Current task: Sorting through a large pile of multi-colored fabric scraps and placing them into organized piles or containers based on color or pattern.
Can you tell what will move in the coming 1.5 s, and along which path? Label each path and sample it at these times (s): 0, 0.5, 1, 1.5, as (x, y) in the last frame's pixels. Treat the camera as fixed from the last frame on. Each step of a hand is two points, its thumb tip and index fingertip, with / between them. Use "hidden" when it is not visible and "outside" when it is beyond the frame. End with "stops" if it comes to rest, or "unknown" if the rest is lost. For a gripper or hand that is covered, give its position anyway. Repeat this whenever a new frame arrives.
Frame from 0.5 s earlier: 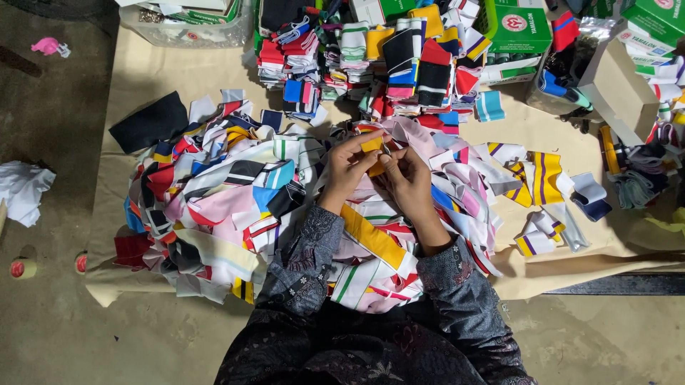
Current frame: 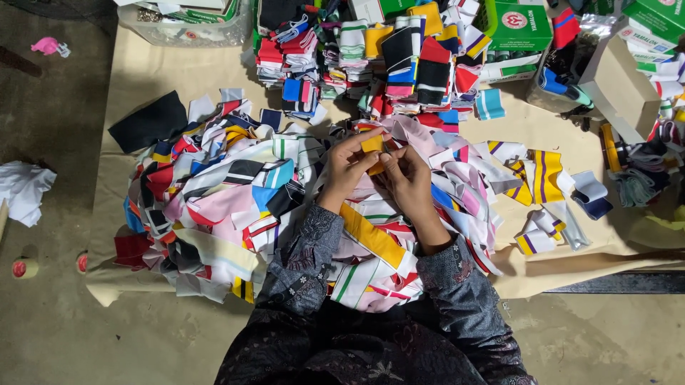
small yellow striped fabric scrap: (374, 149) (374, 136) (358, 137) (359, 138)
left hand: (383, 152)/(385, 122) (376, 134)/(385, 117) (366, 139)/(363, 116) (368, 142)/(364, 117)
right hand: (386, 152)/(387, 158) (398, 144)/(395, 145) (372, 148)/(374, 150) (371, 151)/(374, 145)

